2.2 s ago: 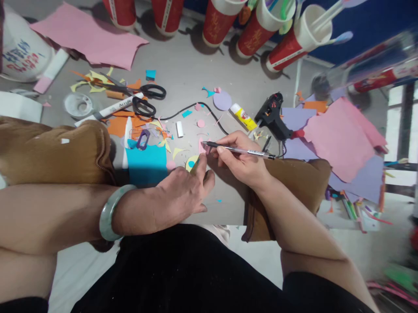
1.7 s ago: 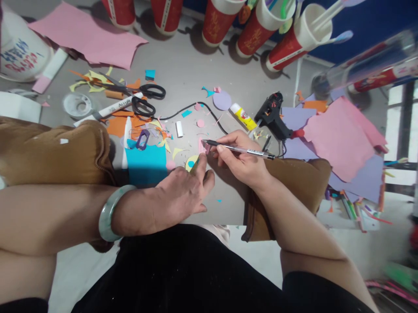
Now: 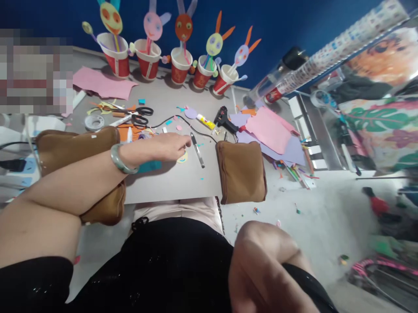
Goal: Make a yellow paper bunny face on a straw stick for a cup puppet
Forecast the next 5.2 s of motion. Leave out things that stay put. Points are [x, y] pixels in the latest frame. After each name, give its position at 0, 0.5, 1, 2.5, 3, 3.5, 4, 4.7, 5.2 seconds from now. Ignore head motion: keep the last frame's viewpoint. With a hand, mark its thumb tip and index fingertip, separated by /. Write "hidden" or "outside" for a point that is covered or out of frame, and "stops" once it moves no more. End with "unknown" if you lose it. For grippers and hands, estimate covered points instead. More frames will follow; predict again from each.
yellow glue stick: [206, 122] [206, 122] [206, 122] [204, 141] [205, 132] [208, 122] [200, 135] [203, 127] [206, 122]
left hand: [183, 149]/[187, 148] [177, 133]/[183, 135] [170, 150]/[180, 146] [172, 163]/[175, 169] unknown

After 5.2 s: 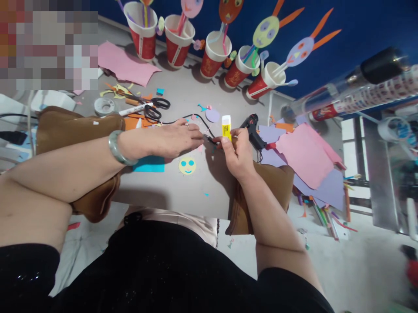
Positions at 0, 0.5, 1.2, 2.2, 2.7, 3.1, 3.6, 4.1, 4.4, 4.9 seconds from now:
yellow glue stick: [227, 130] [223, 144] [208, 146] [210, 144] [212, 152] [209, 160] [218, 151] [205, 163] [223, 145] [204, 146]
left hand: [176, 151]/[197, 149] [184, 148]/[200, 145] [177, 156]/[202, 143] [173, 149]/[200, 143] [176, 150]/[203, 143] [173, 147]/[201, 143] [177, 151]/[199, 144] [176, 150]/[200, 143] stops
right hand: [222, 137]/[225, 136] [221, 145]/[221, 141] [205, 148]/[205, 145] [206, 145]/[208, 143] [207, 150]/[207, 151] [204, 156]/[204, 160] [218, 147]/[215, 150] [198, 161]/[196, 164] [225, 142]/[218, 143] [196, 149]/[199, 144]

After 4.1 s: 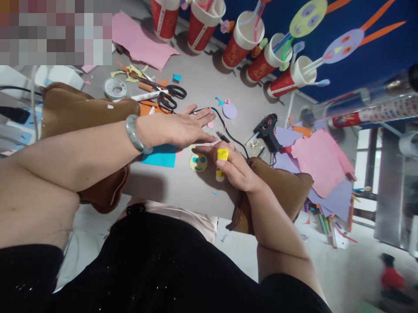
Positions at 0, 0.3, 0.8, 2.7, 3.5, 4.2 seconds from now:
yellow glue stick: [221, 163] [244, 145] [221, 144] [224, 142] [222, 142] [219, 142]
right hand: [215, 160]/[209, 162] [249, 143]/[238, 142] [213, 147]/[214, 141] [219, 141]/[218, 141] [219, 142]/[218, 139] [214, 143]/[215, 143]

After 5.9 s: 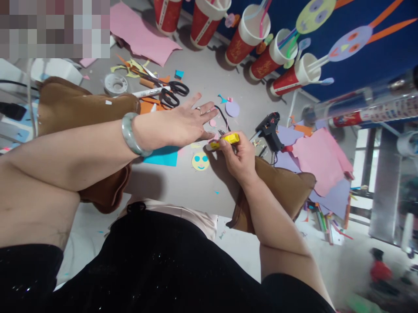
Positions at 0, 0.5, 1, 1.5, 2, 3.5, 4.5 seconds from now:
yellow glue stick: [225, 140] [224, 142] [235, 139] [233, 139] [229, 139] [234, 144] [270, 124]
left hand: [203, 135]/[213, 135] [201, 133]/[213, 134] [202, 131]/[211, 135] [204, 137]/[217, 135] [201, 144]/[216, 137] [201, 134]/[212, 136] [209, 127]/[210, 126]
right hand: [220, 139]/[218, 139] [218, 141]/[218, 142] [234, 135]/[231, 138] [229, 136]/[229, 140] [225, 138]/[227, 141] [221, 138]/[222, 142] [252, 129]/[260, 126]

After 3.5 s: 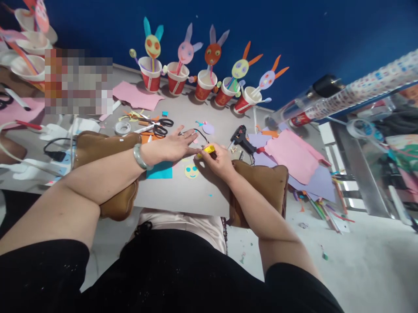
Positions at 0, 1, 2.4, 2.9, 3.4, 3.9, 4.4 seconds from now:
yellow glue stick: [207, 151] [231, 135] [242, 137] stops
pink paper bunny ear: [198, 155] [198, 155] [201, 152] [206, 151] [207, 150] [216, 141] [219, 141]
left hand: [188, 151]/[198, 151] [193, 145]/[195, 144] [197, 151]/[194, 151] [205, 150]/[202, 150] [205, 148]/[204, 145] [193, 171]/[192, 162] [193, 170]/[194, 165]
right hand: [202, 151]/[205, 154] [226, 141]/[230, 138] [204, 154]/[203, 155] [204, 153]/[206, 154] [203, 154]/[206, 157] [211, 143]/[215, 149] [215, 141]/[218, 147]

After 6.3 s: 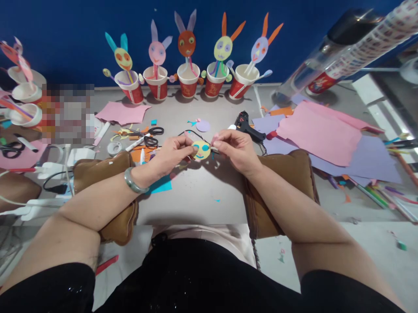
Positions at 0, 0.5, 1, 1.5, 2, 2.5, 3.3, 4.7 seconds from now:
yellow paper face with blue eyes: [201, 150] [206, 161] [206, 161] [206, 161] [206, 161] [206, 161] [202, 157] [187, 143]
pink paper bunny ear: [214, 141] [206, 145] [206, 145] [207, 145] [207, 144] [204, 144] [199, 143] [181, 126]
left hand: [201, 149]/[194, 151] [205, 158]/[199, 164] [204, 159]/[198, 165] [203, 158]/[198, 165] [202, 158]/[198, 165] [202, 158]/[198, 164] [202, 151]/[197, 155] [188, 134]/[184, 139]
right hand: [212, 144]/[214, 145] [204, 149]/[207, 151] [203, 150]/[208, 152] [204, 150]/[207, 152] [204, 149]/[207, 153] [202, 148]/[208, 154] [203, 149]/[207, 154] [198, 151]/[197, 149]

